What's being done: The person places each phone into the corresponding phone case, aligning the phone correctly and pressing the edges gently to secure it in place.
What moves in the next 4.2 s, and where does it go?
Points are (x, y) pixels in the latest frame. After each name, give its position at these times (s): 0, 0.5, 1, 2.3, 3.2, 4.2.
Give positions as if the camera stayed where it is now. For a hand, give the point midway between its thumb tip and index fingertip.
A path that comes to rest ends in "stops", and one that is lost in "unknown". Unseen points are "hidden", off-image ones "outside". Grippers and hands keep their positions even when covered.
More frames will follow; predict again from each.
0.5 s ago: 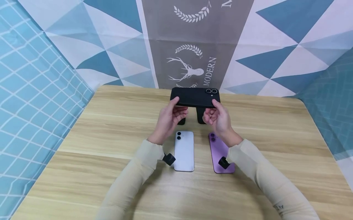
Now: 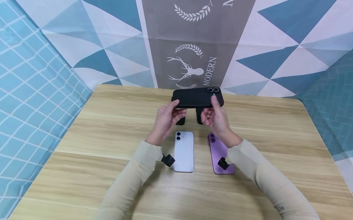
dark phone in black case: (197, 98) (201, 98) (201, 97) (201, 99) (202, 97) (204, 101)
left hand: (177, 103) (180, 103) (183, 107) (185, 110) (190, 112) (197, 119)
right hand: (208, 105) (191, 109) (192, 106) (193, 105) (202, 102) (210, 103)

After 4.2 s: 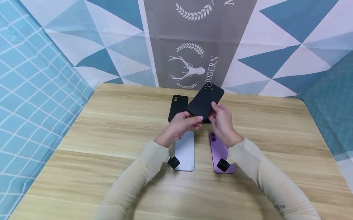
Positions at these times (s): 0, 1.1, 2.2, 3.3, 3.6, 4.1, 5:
dark phone in black case: (205, 101) (235, 110) (237, 109) stops
left hand: (198, 118) (172, 107) (173, 109) (173, 111) (171, 109) stops
right hand: (211, 102) (242, 108) (244, 105) (234, 114) (235, 113) (236, 116) (228, 125)

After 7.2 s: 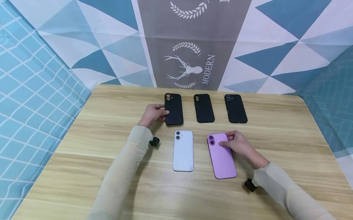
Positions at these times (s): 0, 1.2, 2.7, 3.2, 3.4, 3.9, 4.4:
black phone case: (174, 109) (179, 109) (201, 126) (206, 133) stops
purple phone: (222, 156) (220, 152) (217, 139) (220, 137) stops
left hand: (164, 109) (169, 110) (190, 126) (194, 129) (195, 130) stops
right hand: (221, 140) (222, 134) (219, 121) (217, 118) stops

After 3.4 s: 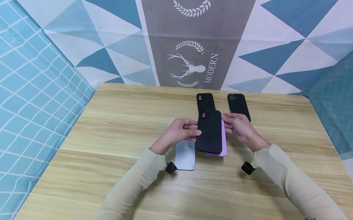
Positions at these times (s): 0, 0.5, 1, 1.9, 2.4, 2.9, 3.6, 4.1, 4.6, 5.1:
black phone case: (209, 131) (210, 131) (210, 132) (211, 133) (212, 131) (212, 131) (212, 133) (211, 130) (214, 132) (214, 139)
purple phone: (223, 136) (224, 135) (224, 135) (223, 135) (212, 132) (212, 131) (212, 133) (211, 130) (214, 132) (214, 139)
left hand: (197, 129) (198, 130) (198, 131) (199, 134) (200, 132) (200, 133) (202, 138) (202, 136) (200, 128) (195, 122)
right hand: (219, 117) (219, 115) (218, 115) (219, 116) (221, 114) (216, 115) (212, 120) (208, 124) (209, 126) (207, 132)

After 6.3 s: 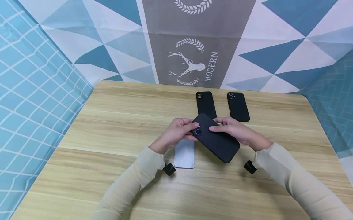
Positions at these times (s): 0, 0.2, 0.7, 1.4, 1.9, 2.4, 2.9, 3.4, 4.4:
black phone case: (215, 137) (213, 133) (206, 118) (201, 112) (203, 114) (206, 118) (206, 115) (203, 116) (210, 130)
purple phone: (215, 137) (213, 133) (206, 118) (201, 112) (203, 114) (206, 118) (206, 115) (203, 116) (210, 130)
left hand: (197, 126) (195, 123) (185, 113) (180, 112) (182, 113) (184, 115) (191, 117) (199, 121) (201, 131)
right hand: (207, 127) (211, 123) (222, 118) (220, 126) (222, 127) (211, 130) (212, 126) (210, 128) (213, 118)

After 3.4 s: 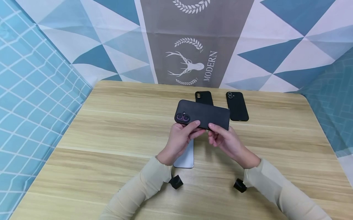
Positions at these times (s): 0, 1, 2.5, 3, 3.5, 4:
black phone case: (202, 116) (209, 130) (210, 124) (210, 121) (207, 123) (205, 118)
purple phone: (202, 116) (209, 130) (210, 124) (210, 121) (207, 123) (205, 118)
left hand: (197, 121) (200, 131) (199, 132) (199, 134) (195, 135) (189, 124)
right hand: (208, 128) (211, 118) (219, 114) (220, 112) (224, 115) (225, 116)

